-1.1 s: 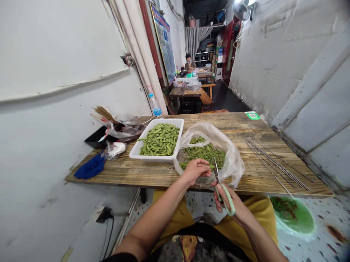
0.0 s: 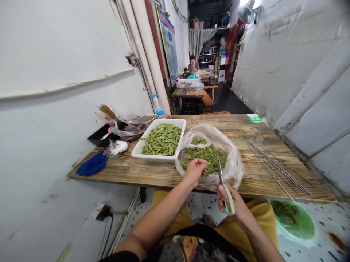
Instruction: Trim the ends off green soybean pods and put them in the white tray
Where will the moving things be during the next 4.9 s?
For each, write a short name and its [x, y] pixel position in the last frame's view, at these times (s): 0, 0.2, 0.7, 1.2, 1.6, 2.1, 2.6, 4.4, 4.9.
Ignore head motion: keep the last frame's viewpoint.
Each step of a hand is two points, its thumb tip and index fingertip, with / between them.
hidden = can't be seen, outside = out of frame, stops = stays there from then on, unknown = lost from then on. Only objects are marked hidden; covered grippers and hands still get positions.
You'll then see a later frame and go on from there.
green soybean pod: hidden hidden hidden [206, 162] [207, 166] [208, 161] [213, 164] hidden hidden
left hand: [208, 164]/[205, 163] [197, 152]/[198, 154] [205, 157]/[202, 157] [207, 161]/[207, 164] [209, 166]/[208, 171] [211, 161]/[209, 163] [216, 162]/[212, 162] [211, 167]/[209, 168] [212, 165]/[207, 164]

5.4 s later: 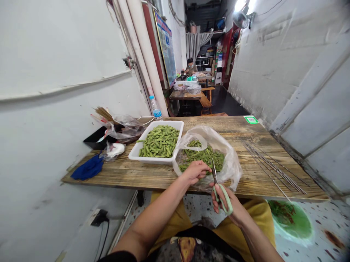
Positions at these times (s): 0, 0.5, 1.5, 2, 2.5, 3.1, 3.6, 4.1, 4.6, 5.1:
left hand: [212, 167]/[207, 169] [179, 146]/[177, 146] [183, 166]/[185, 167] [204, 169]/[202, 172] [205, 166]/[204, 169] [203, 166]/[205, 164] [196, 162]/[198, 162] [207, 170]/[204, 174] [209, 169]/[206, 170] [210, 169]/[204, 170]
right hand: [214, 185]/[212, 188] [215, 190]/[213, 188] [214, 194]/[212, 193] [210, 192]/[208, 189] [210, 189]/[209, 189] [224, 178]/[213, 188] [223, 184]/[213, 188] unknown

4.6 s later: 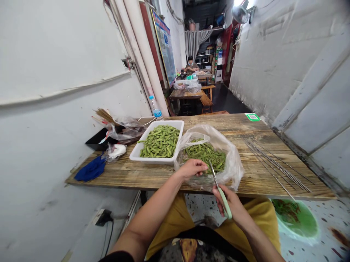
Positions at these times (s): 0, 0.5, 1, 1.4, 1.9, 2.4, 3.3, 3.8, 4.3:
left hand: [210, 168]/[207, 170] [211, 169]/[205, 169] [203, 162]/[200, 161] [187, 165]/[189, 164] [185, 169]/[185, 169] [200, 161]/[201, 164] [192, 164]/[192, 166] [181, 173]/[182, 175] [200, 175]/[198, 177]

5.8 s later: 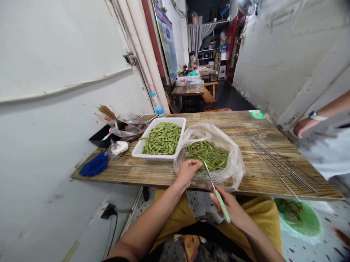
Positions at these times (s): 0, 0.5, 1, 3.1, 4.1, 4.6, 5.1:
scissors with pale green handles: hidden [215, 189] [220, 188] [229, 197] [227, 193] [222, 190] [221, 189]
left hand: [204, 163]/[201, 164] [204, 167]/[205, 172] [204, 164]/[204, 169] [209, 144]/[207, 138] [208, 171]/[209, 171] [209, 169]/[211, 174] [208, 167]/[210, 164]

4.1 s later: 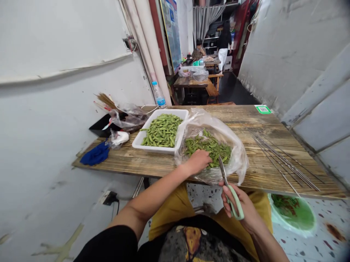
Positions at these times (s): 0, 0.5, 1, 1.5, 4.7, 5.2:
scissors with pale green handles: [228, 188] [223, 185] [222, 183] [222, 182] hidden [275, 157]
right hand: [223, 187]/[220, 185] [216, 187]/[218, 178] [216, 186]/[222, 174] [217, 183]/[220, 176] unknown

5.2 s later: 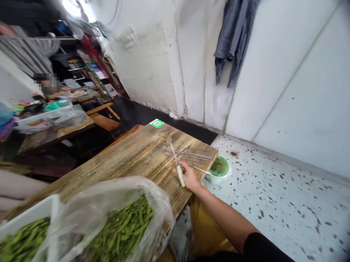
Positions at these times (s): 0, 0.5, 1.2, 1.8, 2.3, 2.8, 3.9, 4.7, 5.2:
scissors with pale green handles: [178, 166] [187, 164] [184, 166] [176, 193] [159, 225] outside outside outside outside
green soybean pod: hidden hidden hidden hidden [103, 257] outside outside [92, 261] [106, 260]
right hand: [172, 171]/[175, 165] [181, 168]/[180, 164] [179, 169]/[176, 168] [166, 204]/[168, 192] unknown

